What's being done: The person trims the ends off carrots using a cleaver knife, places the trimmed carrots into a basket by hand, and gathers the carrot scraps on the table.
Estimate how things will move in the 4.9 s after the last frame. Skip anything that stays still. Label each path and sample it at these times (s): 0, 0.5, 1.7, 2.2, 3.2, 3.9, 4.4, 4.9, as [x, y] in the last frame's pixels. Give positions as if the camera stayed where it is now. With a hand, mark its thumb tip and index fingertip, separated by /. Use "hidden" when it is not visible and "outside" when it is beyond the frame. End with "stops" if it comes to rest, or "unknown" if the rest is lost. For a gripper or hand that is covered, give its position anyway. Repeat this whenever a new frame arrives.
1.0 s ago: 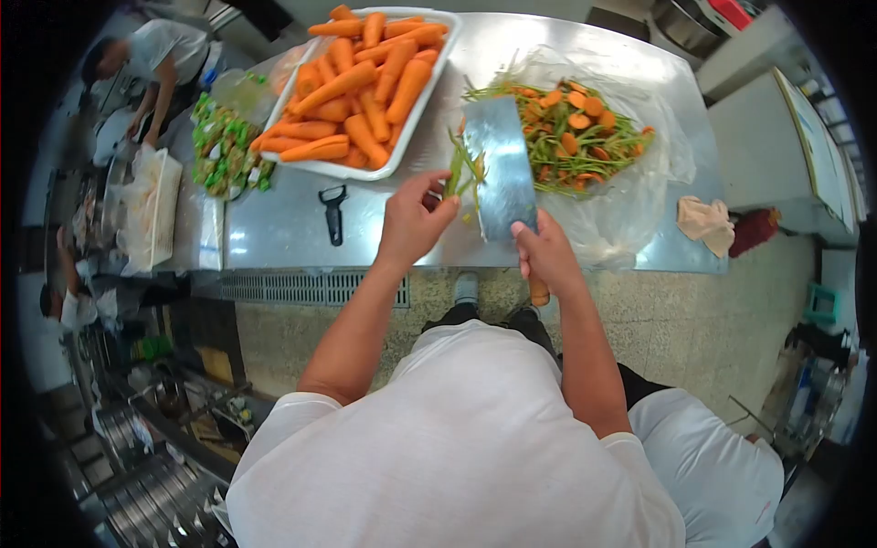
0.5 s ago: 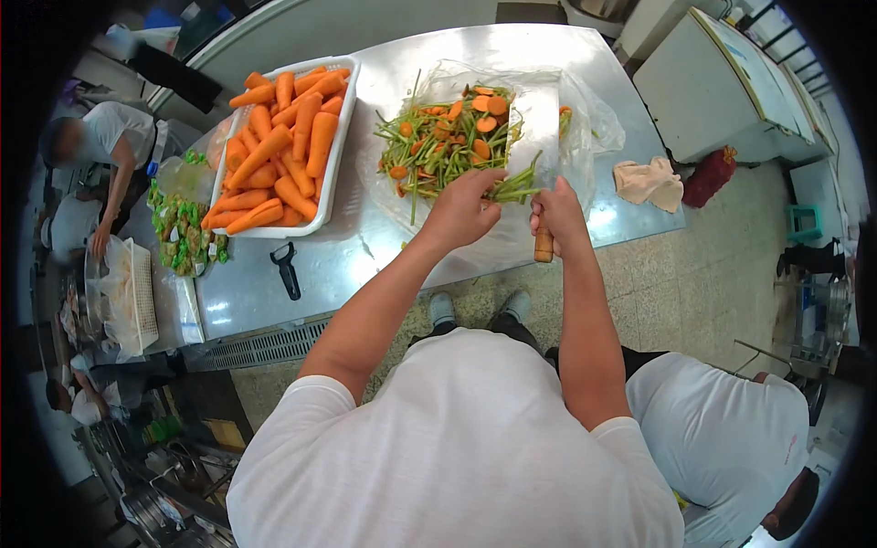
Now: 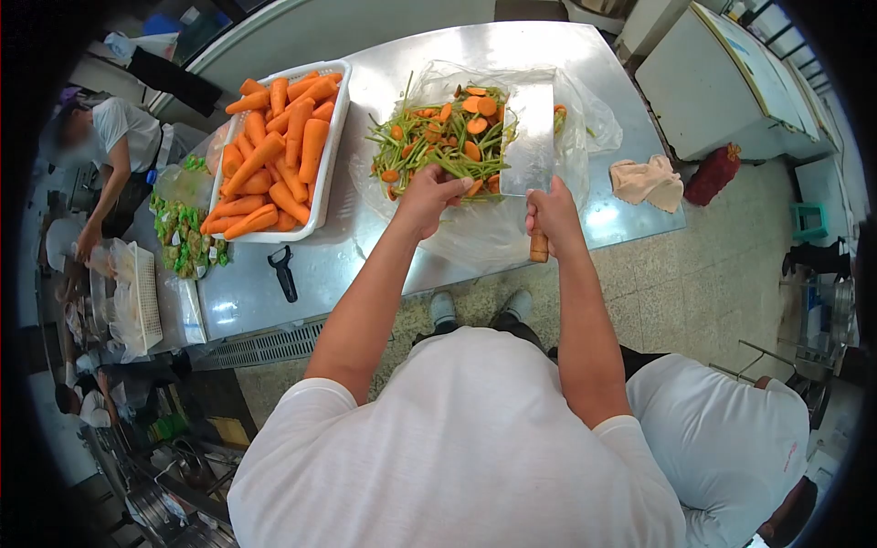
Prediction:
cleaver with wooden handle: [529, 142] [527, 142] [528, 210] [548, 199] [401, 242] [471, 256] [530, 248] [418, 261]
left hand: [469, 178]/[463, 181] [480, 179]/[474, 163] [448, 120]/[441, 117] [343, 173]/[343, 166] [306, 292]/[301, 287] [356, 224]/[355, 223] [370, 190]/[374, 177] [292, 242]/[288, 232]
right hand: [528, 192]/[538, 190] [525, 191]/[531, 188] [540, 263]/[538, 256] [556, 258]/[556, 250] [435, 267]/[445, 260] [510, 298]/[509, 287] [553, 302]/[553, 289] [463, 287]/[463, 276]

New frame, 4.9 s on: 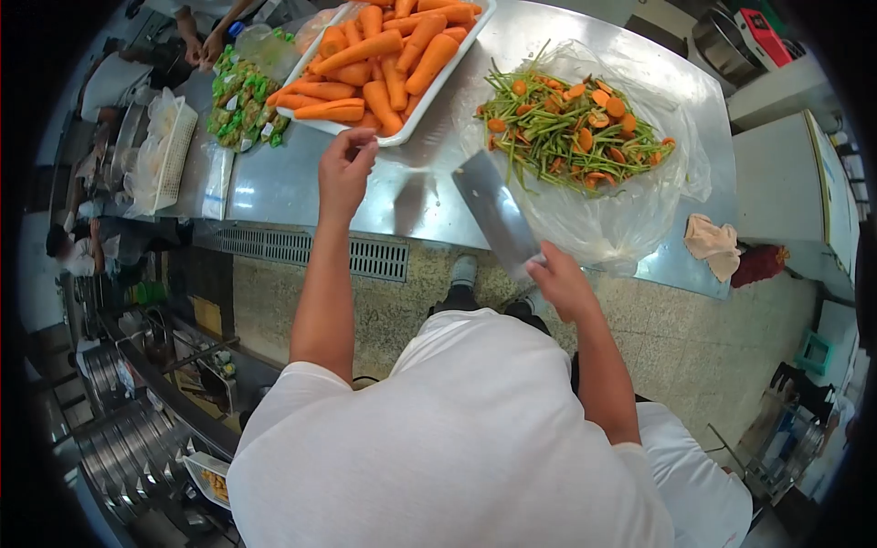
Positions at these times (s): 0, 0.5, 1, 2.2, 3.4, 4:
cleaver with wooden handle: [497, 219] [392, 254] [591, 196] [701, 148] [707, 141] [707, 141]
left hand: [377, 145]/[376, 133] [268, 200]/[263, 189] [303, 145]/[299, 133] [596, 251]/[595, 237] [542, 47]/[523, 35] [543, 33]/outside
right hand: [530, 263]/[533, 252] [436, 272]/[443, 262] [595, 256]/[599, 258] [708, 175]/[711, 185] [662, 104]/[671, 94] [675, 90]/[683, 74]

